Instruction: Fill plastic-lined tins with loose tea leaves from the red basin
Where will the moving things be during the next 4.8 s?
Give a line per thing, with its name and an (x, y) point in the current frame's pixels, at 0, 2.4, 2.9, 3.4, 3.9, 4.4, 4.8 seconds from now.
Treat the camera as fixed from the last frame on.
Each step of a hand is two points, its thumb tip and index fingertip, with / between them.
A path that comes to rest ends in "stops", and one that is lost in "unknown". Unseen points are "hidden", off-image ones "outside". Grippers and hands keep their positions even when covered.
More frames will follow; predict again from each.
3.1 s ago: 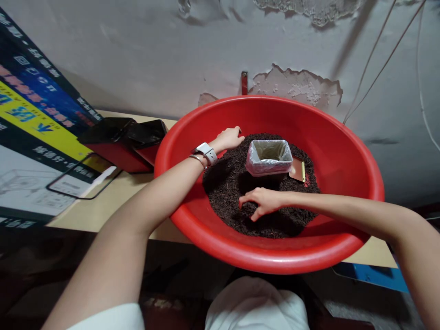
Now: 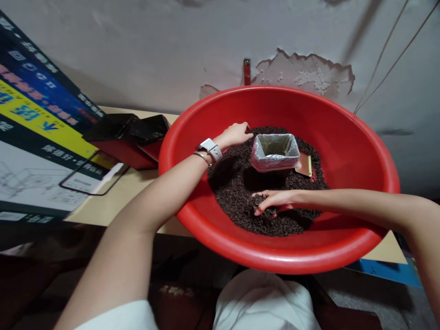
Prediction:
handful of dark tea leaves: hidden hidden hidden hidden hidden (245, 211) (260, 151)
left hand: (252, 135)/(249, 130) (253, 131)/(251, 127) (254, 131)/(250, 127) (254, 128)/(252, 125) stops

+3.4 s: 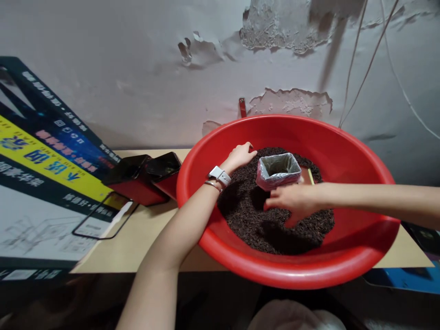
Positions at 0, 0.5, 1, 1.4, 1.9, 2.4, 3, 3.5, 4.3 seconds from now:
handful of dark tea leaves: hidden hidden (257, 232) (265, 171) hidden hidden hidden hidden hidden
handful of dark tea leaves: hidden hidden hidden hidden hidden hidden (283, 225) (297, 201) hidden
left hand: (255, 152)/(253, 149) (256, 150)/(253, 147) (255, 151)/(253, 148) (254, 150)/(251, 147) (254, 146)/(255, 144) (278, 244)/(303, 217) (274, 245)/(293, 219) (297, 211)/(306, 200) (310, 209)/(316, 196)
right hand: (288, 223)/(264, 210) (280, 244)/(235, 235) (266, 242)/(244, 230) (265, 187)/(255, 170) (277, 155)/(277, 142) (307, 147)/(307, 145) (299, 155)/(298, 154) stops

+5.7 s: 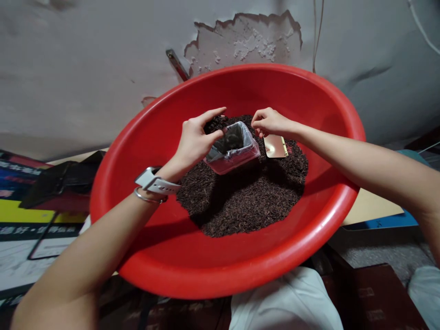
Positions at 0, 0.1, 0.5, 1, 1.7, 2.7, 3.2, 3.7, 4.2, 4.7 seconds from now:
left hand: (229, 128)/(227, 110) (229, 130)/(226, 109) (253, 166)/(265, 155) (248, 232)/(265, 199) (238, 147)/(241, 133) (251, 221)/(258, 190) (247, 221)/(257, 191) (246, 221)/(258, 191) (241, 225)/(259, 192) (241, 225)/(258, 193)
right hand: (253, 129)/(252, 127) (253, 129)/(252, 128) (253, 131)/(251, 130) (254, 135)/(252, 133) (253, 138)/(254, 139) unknown

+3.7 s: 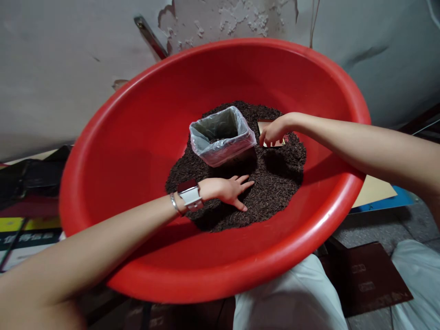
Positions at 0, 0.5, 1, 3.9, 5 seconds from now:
left hand: (245, 213)/(255, 183) (239, 218)/(256, 184) (240, 218)/(255, 184) (231, 229)/(254, 187) (225, 130)/(238, 123)
right hand: (262, 148)/(263, 149) (264, 151)/(265, 152) (265, 150)/(265, 151) (259, 170)/(266, 177) (266, 154)/(269, 153)

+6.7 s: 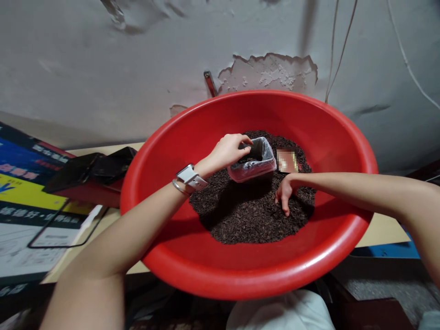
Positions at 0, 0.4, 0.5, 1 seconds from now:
handful of dark tea leaves: hidden (265, 196) (255, 179) (253, 150)
left hand: (248, 149)/(253, 145) (236, 138)/(242, 136) (235, 136)/(240, 133) (236, 133)/(243, 131)

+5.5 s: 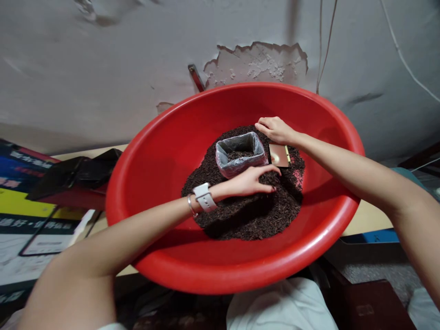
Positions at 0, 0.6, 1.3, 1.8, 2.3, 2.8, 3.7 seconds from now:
handful of dark tea leaves: (270, 180) (233, 138) hidden hidden hidden hidden hidden
handful of dark tea leaves: hidden hidden hidden hidden (274, 193) (234, 138) (237, 142)
left hand: (274, 190)/(280, 176) (243, 137)/(242, 120) (274, 239)/(290, 210) (261, 238)/(280, 208) (272, 204)/(282, 189) (244, 136)/(246, 135) (246, 139)/(246, 136)
right hand: (253, 125)/(257, 133) (256, 131)/(258, 135) (259, 138)/(257, 140) (258, 141)/(259, 142) (258, 142)/(258, 142) (259, 135)/(268, 146) (249, 113)/(258, 117)

